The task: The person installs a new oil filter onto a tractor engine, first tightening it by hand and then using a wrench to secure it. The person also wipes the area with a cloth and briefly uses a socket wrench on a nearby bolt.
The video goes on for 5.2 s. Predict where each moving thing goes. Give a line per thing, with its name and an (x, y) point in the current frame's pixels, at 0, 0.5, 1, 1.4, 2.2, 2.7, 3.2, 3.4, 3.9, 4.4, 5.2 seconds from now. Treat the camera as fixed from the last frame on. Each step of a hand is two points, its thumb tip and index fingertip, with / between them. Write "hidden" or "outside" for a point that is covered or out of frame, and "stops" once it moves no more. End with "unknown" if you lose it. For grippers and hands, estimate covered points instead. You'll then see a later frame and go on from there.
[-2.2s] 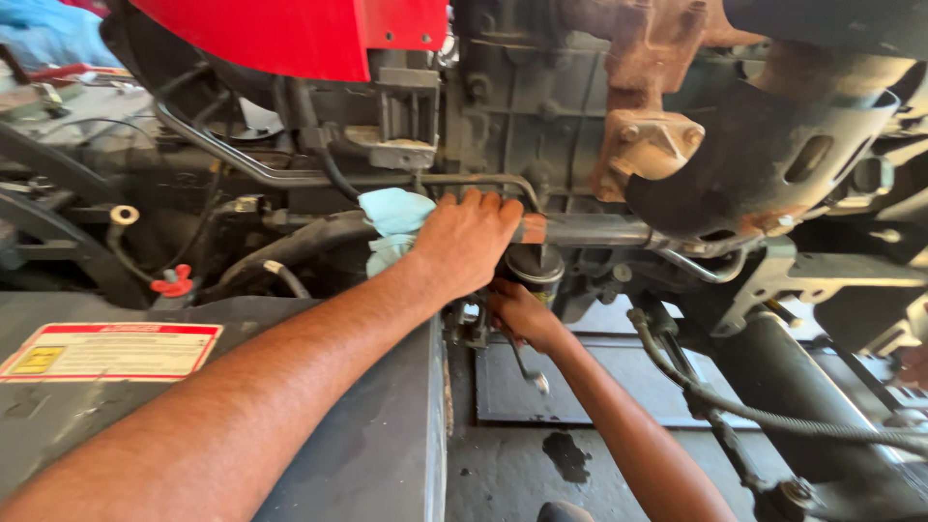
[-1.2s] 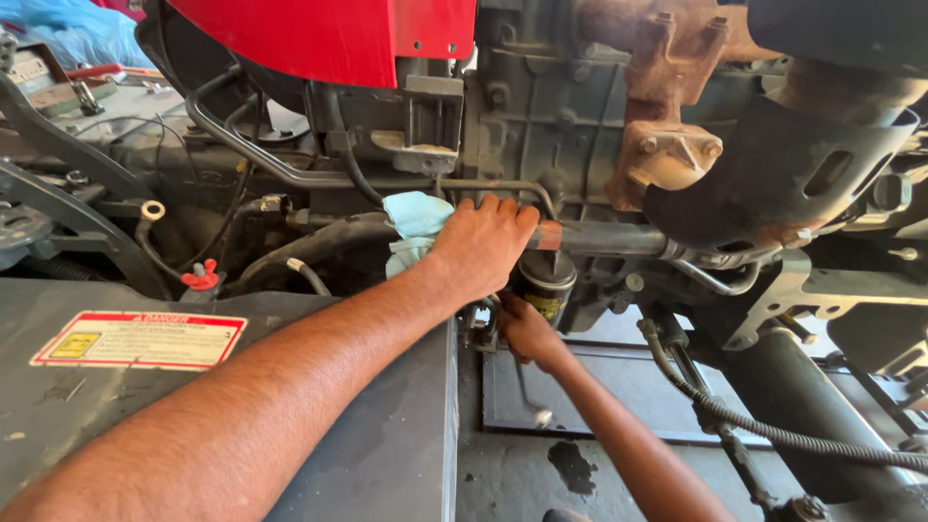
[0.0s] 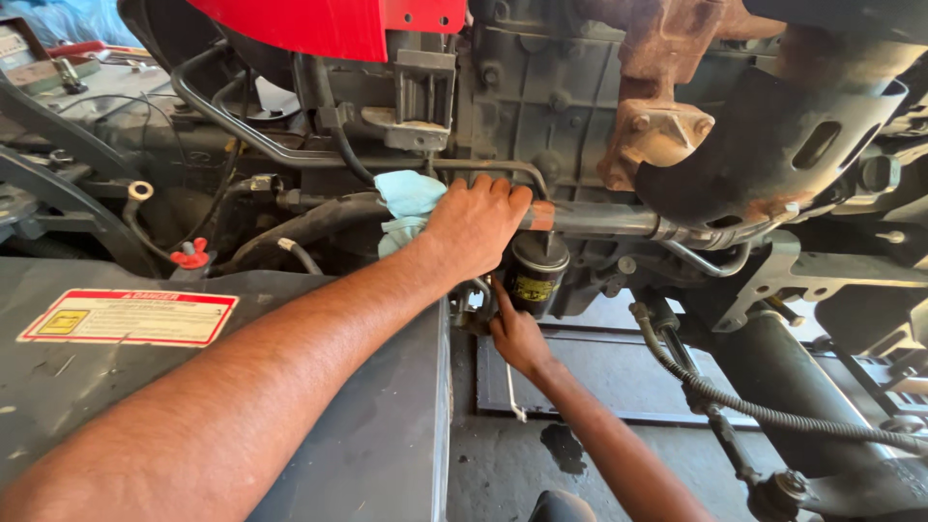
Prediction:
silver ring wrench: (508, 365) (514, 347) (511, 369) (501, 364) (502, 362) (502, 331) (505, 372) (510, 348) (507, 363) (512, 347) (523, 346)
right hand: (498, 317)/(500, 275) (498, 299)/(490, 277) (502, 317)/(500, 281) (495, 311)/(494, 270) (496, 318)/(497, 279) (493, 295)/(485, 287) (497, 325)/(503, 282) (493, 304)/(492, 280) (500, 321)/(500, 277) (498, 300)/(490, 271) (503, 303)/(490, 287)

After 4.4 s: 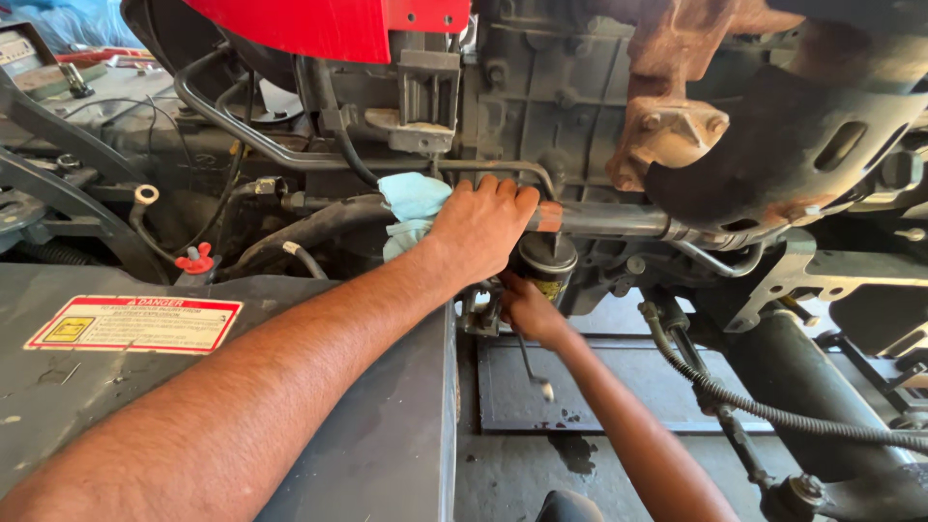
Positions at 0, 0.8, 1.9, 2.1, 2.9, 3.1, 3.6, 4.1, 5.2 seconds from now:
silver ring wrench: (522, 348) (532, 348) (515, 367) (515, 380) (528, 386) (523, 352) (530, 342) (507, 349) (508, 353)
left hand: (499, 231)/(514, 203) (501, 231)/(514, 205) (501, 232)/(516, 203) (507, 230)/(532, 197) (529, 234)/(548, 204) (533, 233)/(549, 203) (541, 233)/(546, 206) (531, 232)/(544, 202) (528, 233)/(542, 204)
right hand: (508, 301)/(499, 272) (512, 304)/(499, 288) (502, 321)/(509, 276) (509, 339)/(522, 305) (522, 377)/(509, 361) (517, 342)/(507, 330) (516, 329)/(519, 344) (505, 341)/(513, 325) (506, 342)/(506, 312)

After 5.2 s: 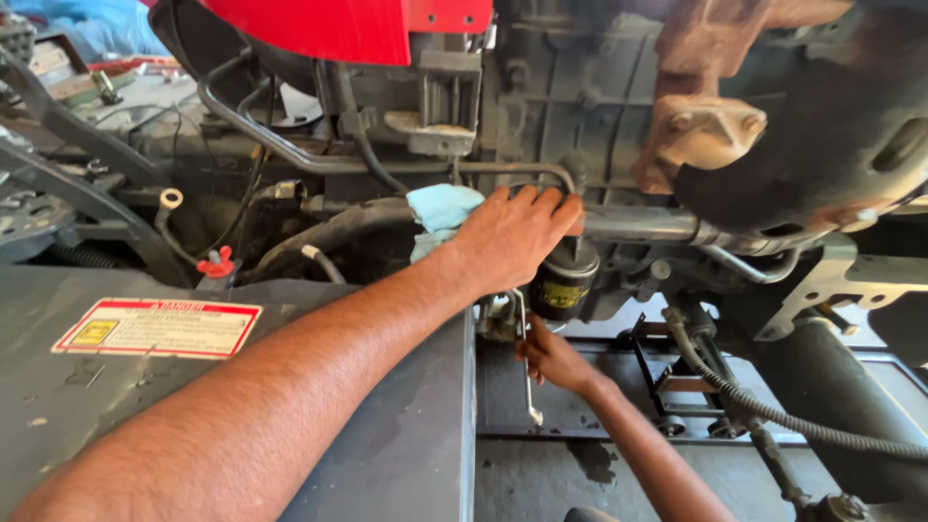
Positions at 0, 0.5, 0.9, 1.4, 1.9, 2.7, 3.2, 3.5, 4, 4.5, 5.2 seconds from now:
silver ring wrench: (525, 358) (512, 319) (524, 347) (530, 361) (519, 316) (514, 312) (529, 350) (532, 353) (518, 327) (537, 356) (516, 314)
right hand: (523, 348)/(523, 317) (518, 307)/(517, 289) (521, 343)/(529, 320) (527, 352)/(517, 349) (521, 315)/(521, 300) (514, 327)/(515, 305) (524, 342)/(518, 339) (524, 336)/(521, 339) (519, 321)/(516, 317) (526, 339)/(521, 343) (514, 308)/(518, 284)

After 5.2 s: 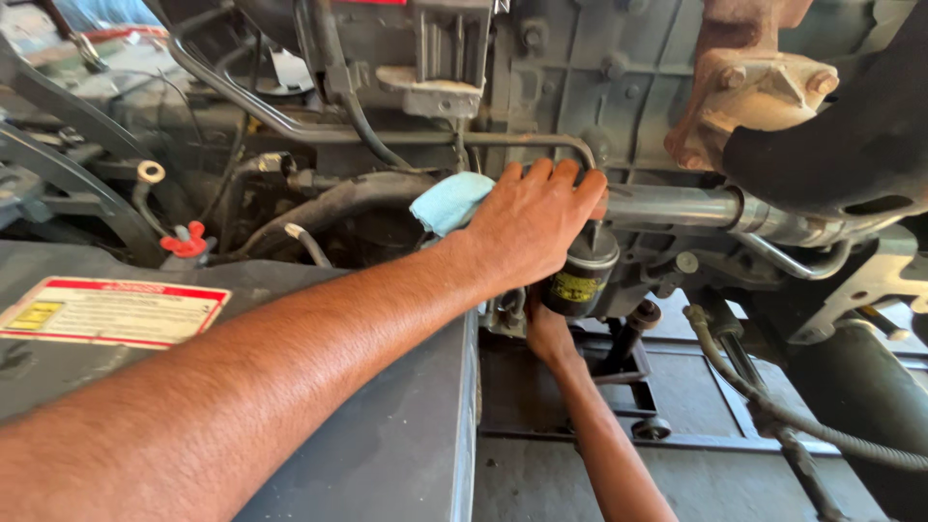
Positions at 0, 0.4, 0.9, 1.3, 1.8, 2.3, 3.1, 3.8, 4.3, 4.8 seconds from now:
silver ring wrench: (528, 312) (530, 346) (524, 338) (527, 315) (541, 359) (525, 314) (523, 332) (539, 356) (530, 317) (539, 361)
right hand: (525, 305)/(530, 279) (528, 330)/(523, 336) (526, 325)/(522, 321) (521, 309)/(526, 302) (536, 346)/(536, 357) (523, 307)/(524, 283) (524, 318)/(519, 312) (528, 330)/(529, 342) (526, 310)/(531, 293) (534, 332)/(531, 345)

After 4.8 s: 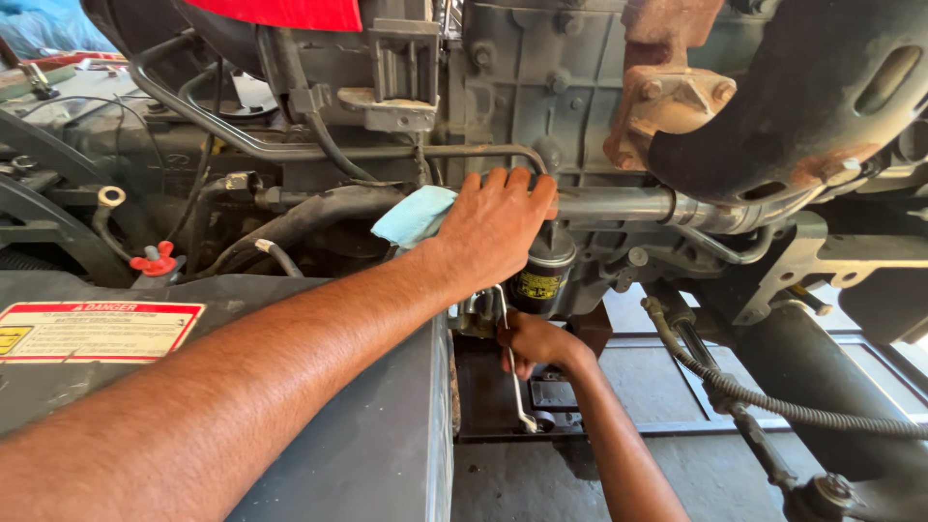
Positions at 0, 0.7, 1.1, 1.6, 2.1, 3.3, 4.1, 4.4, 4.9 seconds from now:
silver ring wrench: (512, 360) (497, 326) (522, 355) (517, 362) (498, 320) (553, 346) (501, 371) (533, 360) (502, 329)
light blue cloth: (415, 216) (411, 214) (411, 217) (410, 219) (411, 219) (413, 226) (438, 205) (475, 352) (472, 336)
left hand: (537, 215)/(537, 194) (537, 214)/(535, 191) (527, 221)/(535, 196) (530, 218)/(532, 195) (527, 223)/(532, 195) (537, 220)/(537, 199) (554, 237)/(568, 220) (592, 329)/(558, 309) (536, 252)/(523, 249)
right hand: (505, 333)/(503, 345) (497, 320)/(501, 301) (509, 329)/(497, 327) (497, 328)/(496, 337) (495, 305)/(495, 291) (521, 323)/(506, 332) (499, 356)/(498, 356) (530, 346)/(519, 352) (511, 299)/(505, 286)

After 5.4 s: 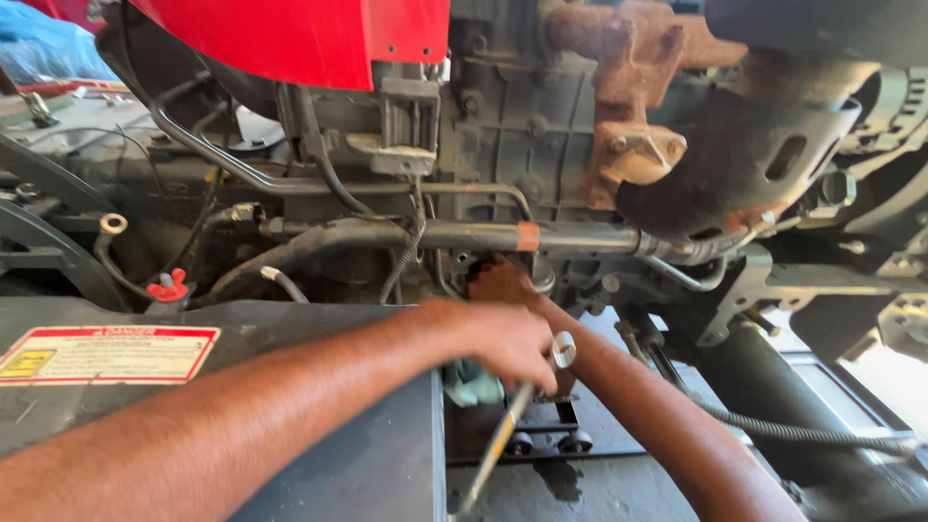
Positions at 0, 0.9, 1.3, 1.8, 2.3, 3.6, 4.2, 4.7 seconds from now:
silver ring wrench: (508, 428) (526, 459) (523, 458) (515, 465) (507, 367) (444, 303) stops
light blue cloth: (473, 381) (476, 440) (475, 440) (474, 440) (470, 371) (448, 337) stops
left hand: (548, 393)/(529, 383) (549, 447)/(524, 440) (547, 447)/(530, 439) (531, 455)/(517, 445) (520, 344)/(515, 334) (468, 299)/(458, 294) stops
right hand: (486, 305)/(490, 300) (484, 304)/(484, 295) (483, 318)/(476, 288) (483, 315)/(481, 287) (487, 322)/(483, 304) (485, 313)/(475, 291) stops

